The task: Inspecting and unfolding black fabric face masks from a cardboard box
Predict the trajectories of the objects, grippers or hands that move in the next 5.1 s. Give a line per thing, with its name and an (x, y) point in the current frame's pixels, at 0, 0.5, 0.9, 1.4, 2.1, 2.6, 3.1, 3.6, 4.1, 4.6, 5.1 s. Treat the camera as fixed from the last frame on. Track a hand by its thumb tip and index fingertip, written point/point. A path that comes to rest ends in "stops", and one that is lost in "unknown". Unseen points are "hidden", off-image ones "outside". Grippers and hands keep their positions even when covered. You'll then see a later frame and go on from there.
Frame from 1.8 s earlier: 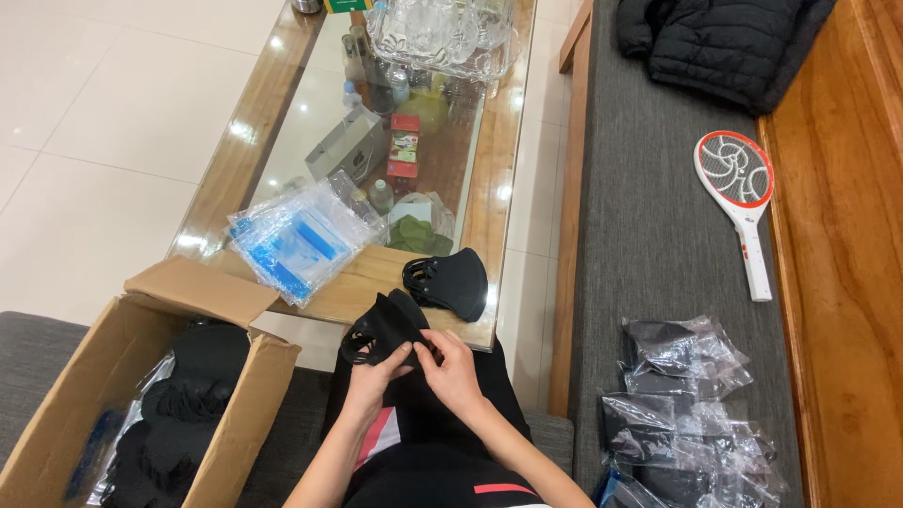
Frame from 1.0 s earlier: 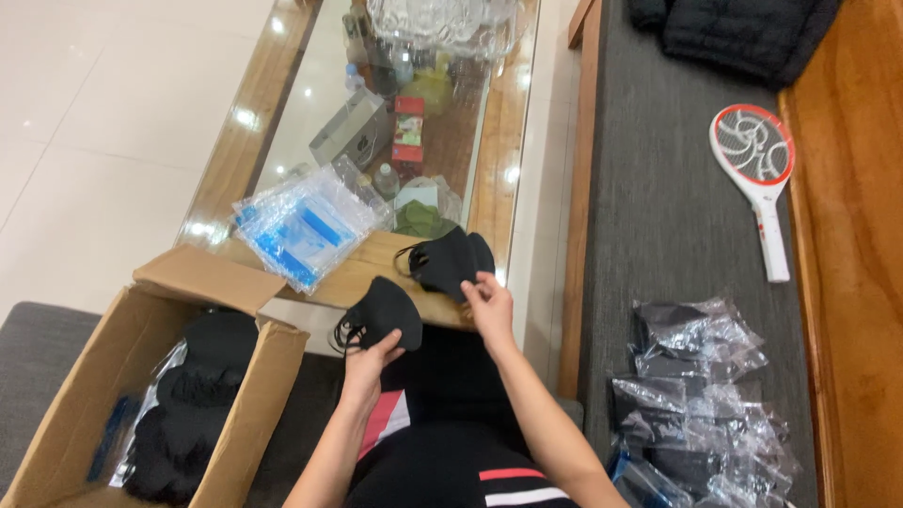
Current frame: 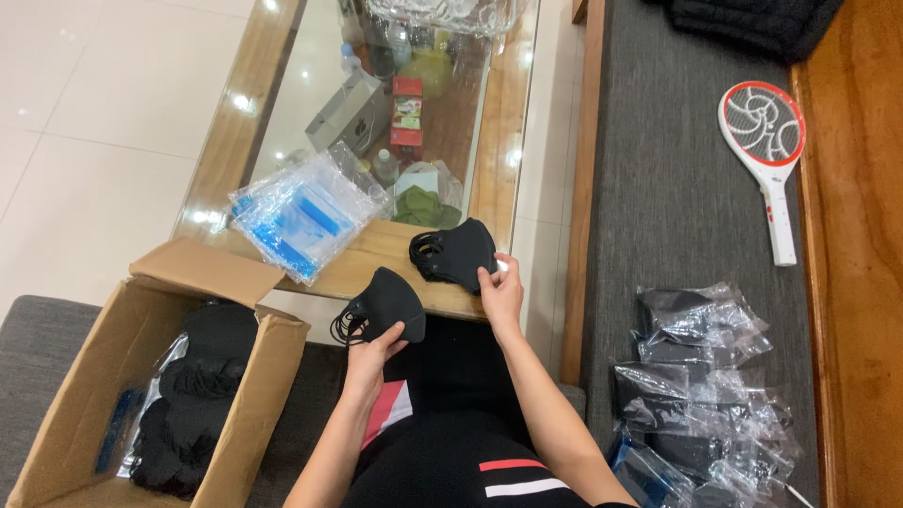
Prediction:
bunch of black face masks: (382, 308) (399, 308) (399, 308) (402, 309) (405, 314) (404, 315) (395, 309) (395, 304) (375, 303) (381, 300) (385, 301)
black fabric face mask: hidden hidden hidden hidden (406, 312) (407, 313) (398, 304) (401, 296) (458, 248) stops
left hand: (406, 321)/(390, 309) (419, 319)/(406, 310) (420, 322)/(409, 312) (421, 321)/(412, 314) (427, 326)/(419, 323) (426, 326)/(418, 322) (417, 320)/(409, 317) (422, 324)/(407, 309) (396, 319)/(382, 324) (403, 314)/(385, 311) (400, 318)/(395, 310)
right hand: (482, 270)/(495, 257) (436, 299)/(439, 280) (430, 315)/(431, 284) (432, 316)/(433, 285) (436, 309)/(435, 286) (436, 308)/(432, 285) (429, 313)/(430, 307) (431, 308)/(435, 301) (477, 265)/(476, 264) (483, 262)/(488, 257) (471, 269)/(479, 248)

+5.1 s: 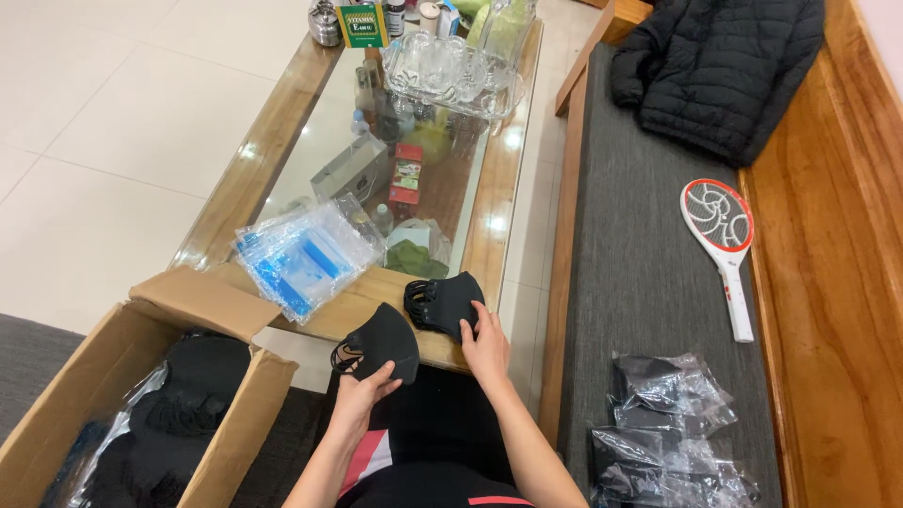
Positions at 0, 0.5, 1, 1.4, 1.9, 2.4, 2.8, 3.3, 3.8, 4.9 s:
bunch of black face masks: (380, 346) (401, 349) (409, 361) (407, 363) (389, 345) (391, 350) (358, 341) (367, 345) (381, 343) (408, 368)
black fabric face mask: hidden hidden hidden (410, 359) (396, 338) (400, 336) (442, 297) (449, 302) (452, 302) (460, 299)
left hand: (393, 363)/(387, 356) (413, 370)/(406, 352) (420, 380)/(416, 359) (416, 379)/(412, 362) (408, 369)/(403, 358) (407, 370)/(403, 363) (374, 354)/(352, 356) (384, 357)/(365, 358) (389, 358)/(387, 352) (417, 377)/(416, 366)
right hand: (464, 321)/(472, 303) (424, 346)/(431, 316) (433, 342)/(430, 314) (429, 343)/(431, 343) (421, 359)/(420, 351) (427, 354)/(419, 349) (458, 320)/(466, 312) (470, 319)/(478, 306) (473, 318)/(487, 302) (427, 347)/(429, 345)

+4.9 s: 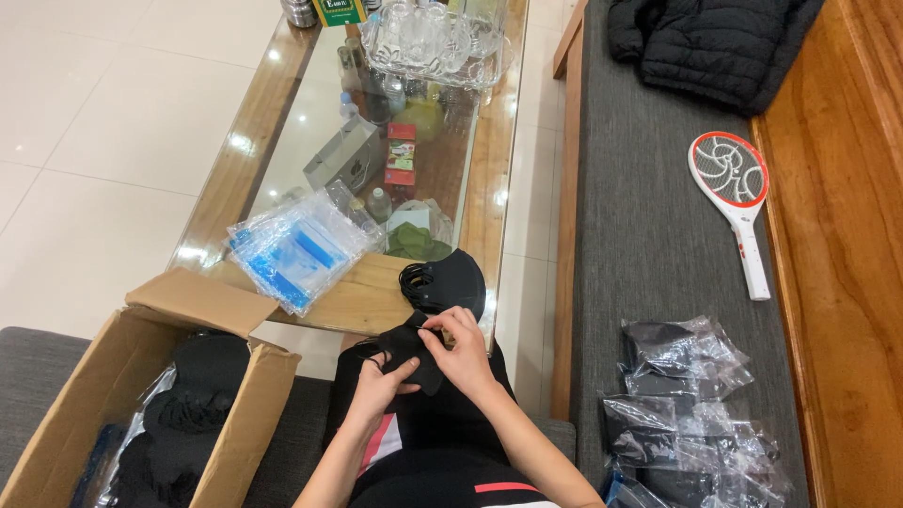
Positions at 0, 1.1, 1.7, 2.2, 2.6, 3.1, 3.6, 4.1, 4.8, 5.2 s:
bunch of black face masks: (406, 353) (389, 337) (367, 332) (364, 334) (367, 337) (370, 337) (373, 338) (374, 338) (397, 340) (387, 348)
black fabric face mask: (408, 349) (395, 330) (431, 305) (447, 284) stops
left hand: (418, 360)/(417, 350) (409, 359)/(403, 347) (375, 347)/(369, 344) (372, 348)/(346, 356) (373, 354)/(364, 349) (377, 355)/(370, 349) (379, 356)/(373, 351) (380, 357)/(374, 352) (407, 353)/(403, 350) (397, 354)/(393, 352)
right hand: (422, 331)/(424, 329) (417, 351)/(411, 337) (439, 313)/(441, 304) (467, 301)/(474, 287) (469, 299)/(477, 285) (470, 299)/(478, 283) (468, 299)/(478, 282) (471, 299)/(482, 283) (413, 341)/(410, 329) (414, 349)/(407, 342)

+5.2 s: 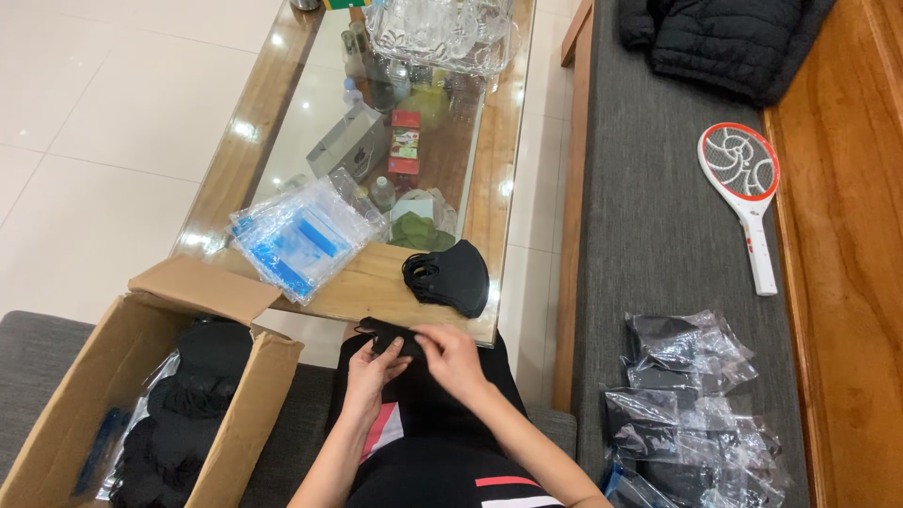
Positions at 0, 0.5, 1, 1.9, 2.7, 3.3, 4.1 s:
bunch of black face masks: (391, 336) (449, 273) (450, 271) hidden hidden hidden hidden
stack of black face masks: (450, 277) (450, 277) (446, 274) (432, 294) stops
left hand: (401, 342)/(397, 340) (392, 345)/(388, 334) (392, 344)/(393, 332) (439, 315)/(438, 263) (429, 309)/(448, 276) (431, 313)/(445, 275) (432, 317)/(450, 279)
right hand: (418, 337)/(411, 331) (466, 282)/(473, 271) (464, 286)/(489, 263) (444, 309)/(450, 286) (456, 308)/(453, 283) stops

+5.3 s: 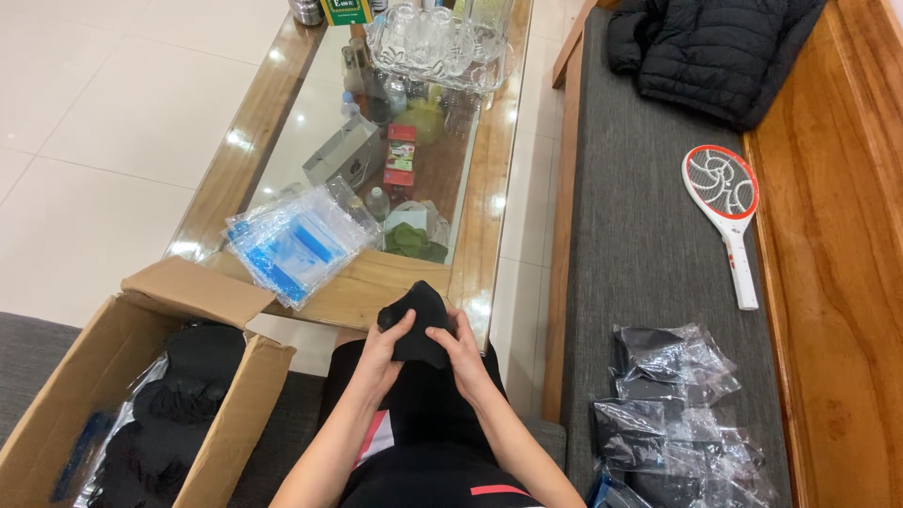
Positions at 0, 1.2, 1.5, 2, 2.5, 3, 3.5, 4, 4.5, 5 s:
stack of black face masks: (418, 325) (441, 318) (465, 306) (453, 291) (445, 300) (446, 307) (428, 299) (406, 320) (439, 301) (440, 305)
clear plastic bag with blue print: hidden (322, 263) (390, 289) (390, 286) (403, 266) (419, 292) (427, 299) (412, 317) (436, 295) (441, 304)
left hand: (420, 306)/(411, 311) (381, 308)/(355, 281) (411, 346)/(406, 324) (417, 302)/(412, 303) (419, 307)/(420, 304) (417, 311)/(384, 292) (430, 317)/(426, 300) (400, 317)/(399, 307) (408, 332)/(387, 267) (435, 324)/(435, 294)
right hand: (423, 331)/(434, 311) (441, 325)/(451, 316) (461, 313)/(475, 305) (450, 297)/(473, 280) (442, 300)/(453, 284) (449, 297)/(459, 290) (447, 306)/(456, 286) (466, 297)/(472, 287) (444, 321)/(462, 276) (444, 324)/(454, 285)

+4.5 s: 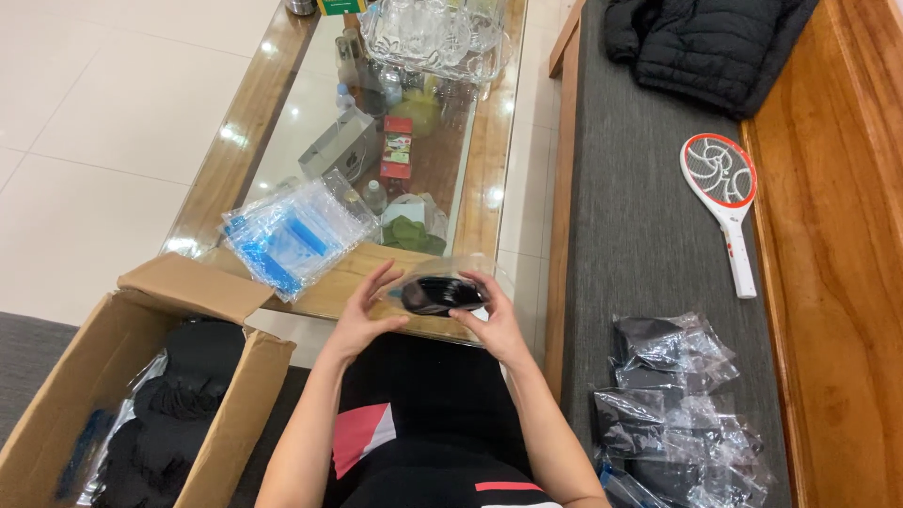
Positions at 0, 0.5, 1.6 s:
left hand: (411, 325)/(389, 260) (437, 317)/(437, 287) (436, 312)/(440, 287)

